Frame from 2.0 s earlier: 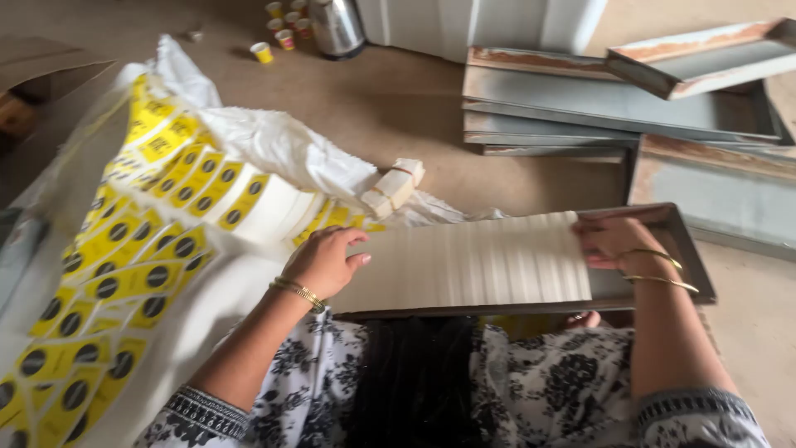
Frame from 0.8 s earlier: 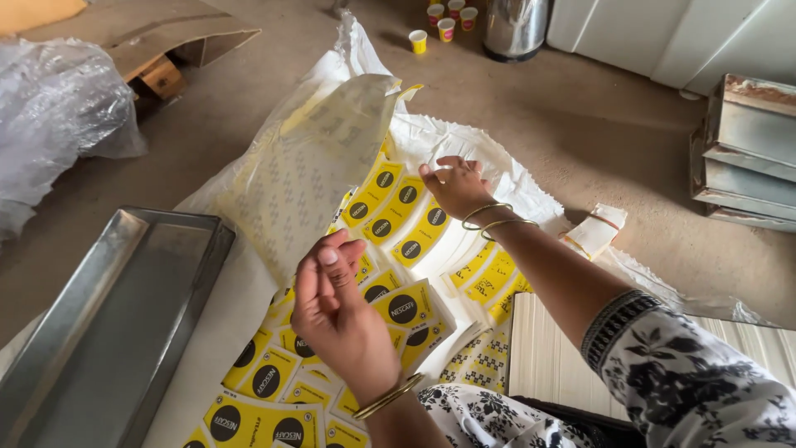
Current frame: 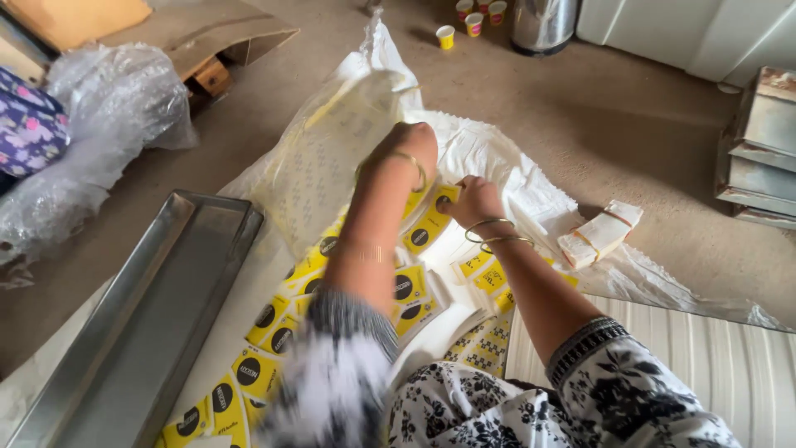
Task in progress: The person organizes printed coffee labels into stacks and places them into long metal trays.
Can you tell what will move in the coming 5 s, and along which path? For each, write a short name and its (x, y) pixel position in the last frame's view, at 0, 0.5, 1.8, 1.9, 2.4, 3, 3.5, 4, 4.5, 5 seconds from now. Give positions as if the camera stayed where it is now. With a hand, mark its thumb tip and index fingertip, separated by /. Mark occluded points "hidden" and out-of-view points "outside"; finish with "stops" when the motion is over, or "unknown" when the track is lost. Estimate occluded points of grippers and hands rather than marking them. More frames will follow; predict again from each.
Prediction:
stack of yellow Nescafe labels: (430, 220) (434, 222) (444, 218) (444, 220) (437, 224) (642, 302) outside outside outside outside
left hand: (431, 156)/(432, 145) (411, 192)/(423, 178) (413, 203)/(434, 191) (413, 201)/(437, 191) (417, 201)/(433, 196) (453, 179)/(472, 164) outside outside outside outside
right hand: (439, 209)/(462, 187) (435, 214)/(455, 217) (440, 237)/(441, 237) (439, 237)/(441, 236) (432, 199)/(447, 200) (587, 268)/(607, 253) outside outside outside outside

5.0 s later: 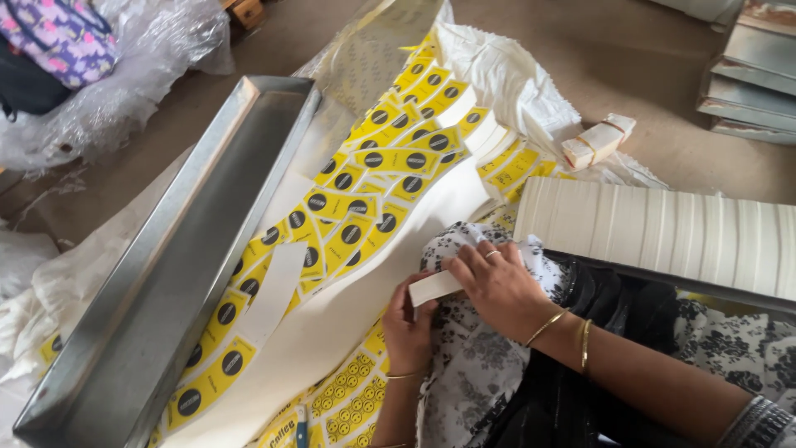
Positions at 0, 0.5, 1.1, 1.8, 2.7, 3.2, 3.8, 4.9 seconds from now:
stack of yellow Nescafe labels: (442, 285) (725, 173) outside outside outside outside hidden hidden
large translucent printed sheet: (371, 56) (371, 56) (371, 56) (371, 56) (371, 56) (371, 56) (371, 56) (364, 77)
left hand: (437, 298)/(425, 275) (566, 215)/(550, 162) (792, 294)/(793, 256) outside (705, 247)/(712, 226) (629, 220)/(630, 201) (487, 105)/(461, 79) (408, 58)/(399, 52)
right hand: (468, 286)/(450, 259) (716, 201)/(728, 183) outside outside outside outside (777, 205)/(772, 197) (433, 34)/(433, 68)

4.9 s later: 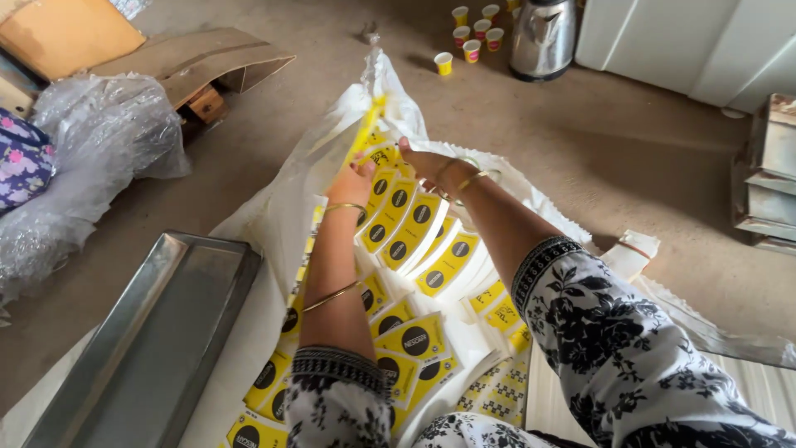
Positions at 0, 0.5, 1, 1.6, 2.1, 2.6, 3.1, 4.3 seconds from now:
stack of yellow Nescafe labels: (412, 231) (412, 231) (420, 233) (424, 243) (542, 286) outside outside hidden
thick double stack of yellow Nescafe labels: (379, 205) (387, 215) (396, 224) (397, 209) (477, 220) outside outside outside
large translucent printed sheet: (317, 193) (360, 189) (353, 187) (328, 200) (296, 258) stops
left hand: (371, 164)/(360, 156) (377, 171)/(360, 158) (378, 182)/(358, 164) (391, 193)/(372, 174) (480, 223)/(449, 208) unknown
right hand: (399, 140)/(403, 172) (405, 179)/(418, 176) (417, 166)/(428, 186) (430, 164)/(439, 182) (531, 151)/(534, 186) outside outside outside

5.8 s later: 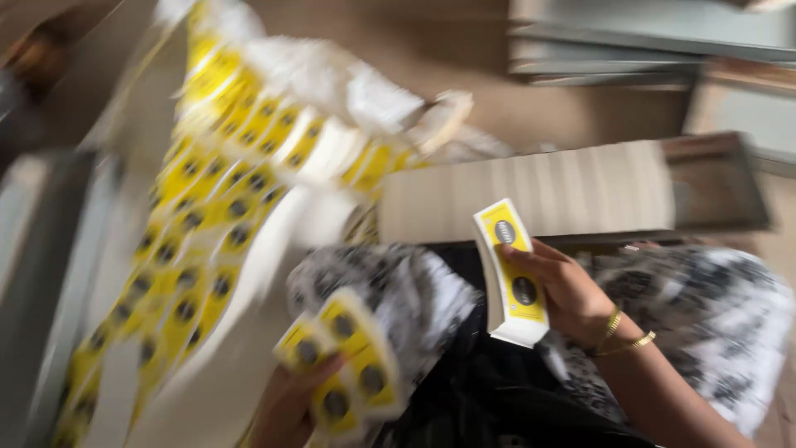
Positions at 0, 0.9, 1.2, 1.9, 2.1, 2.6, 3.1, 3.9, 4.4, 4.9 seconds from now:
stack of yellow Nescafe labels: (512, 271) (678, 300) (758, 299) (752, 299) outside outside (723, 149) (686, 181) (689, 177) (698, 187)
thick double stack of yellow Nescafe labels: (341, 363) (358, 321) (358, 321) (358, 321) (358, 321) hidden hidden hidden hidden (352, 324)
left hand: (339, 360)/(337, 339) (626, 278)/(661, 247) (726, 281)/(750, 264) (772, 272)/(754, 214) outside outside/(782, 271) (752, 105)/(772, 85) (683, 228)/(680, 150) (695, 222)/(706, 150) (388, 283)/(378, 254)
right hand: (507, 253)/(493, 254) (665, 322)/(677, 263) (752, 326)/(766, 292) (746, 318)/(765, 290) (777, 326)/(784, 300) (775, 340)/outside (731, 162)/(737, 169) (680, 149)/(669, 154) (667, 170)/(655, 173) (587, 212)/(570, 211)

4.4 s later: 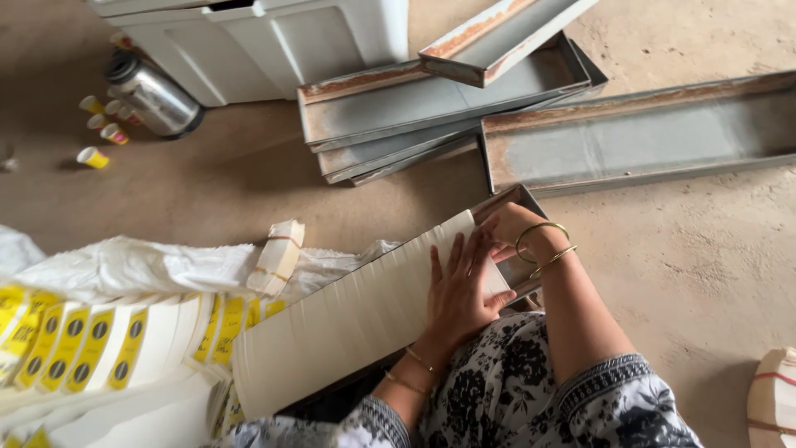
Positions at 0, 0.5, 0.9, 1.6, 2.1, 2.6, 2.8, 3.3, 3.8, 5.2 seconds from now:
stack of yellow Nescafe labels: (491, 253) (466, 295) stops
thick double stack of yellow Nescafe labels: hidden outside outside outside outside outside outside outside (274, 412) outside
left hand: (512, 296)/(487, 232) outside outside outside outside outside outside outside outside outside
right hand: (487, 233)/(480, 238) (401, 345)/(388, 347) outside outside outside outside outside outside/(260, 437) outside/(218, 429) (486, 409)/(502, 386)

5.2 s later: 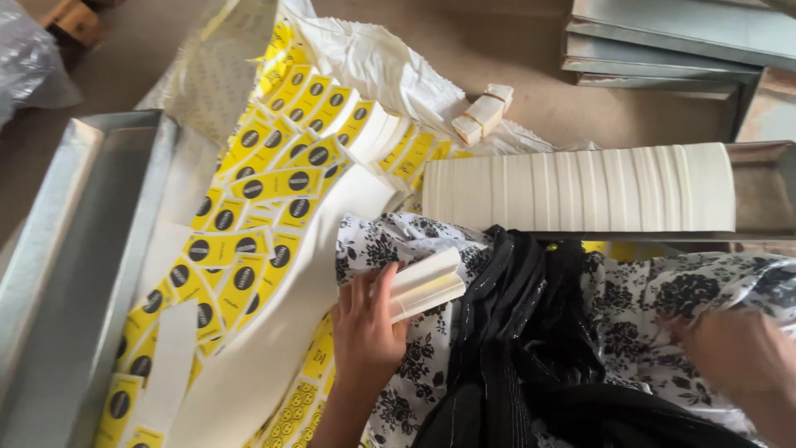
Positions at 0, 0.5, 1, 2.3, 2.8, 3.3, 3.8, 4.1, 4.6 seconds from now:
thick double stack of yellow Nescafe labels: (418, 286) (428, 284) (448, 290) (413, 270) (423, 271) (447, 269) (427, 275) (419, 278) (420, 279)
left hand: (400, 316)/(390, 260) (410, 308)/(402, 260) (423, 306)/(428, 264) (354, 304)/(358, 260) (428, 266)/(399, 223) (447, 255)/(416, 210) (406, 298)/(400, 247) (408, 297)/(407, 238) (360, 298)/(372, 253)
right hand: (664, 332)/(681, 326) (736, 293)/(764, 295) (707, 400)/(768, 311) (428, 295)/(427, 227) (436, 301)/(432, 243) (495, 214)/(445, 204) (431, 305)/(438, 241) (421, 301)/(430, 245) (428, 303)/(427, 247)

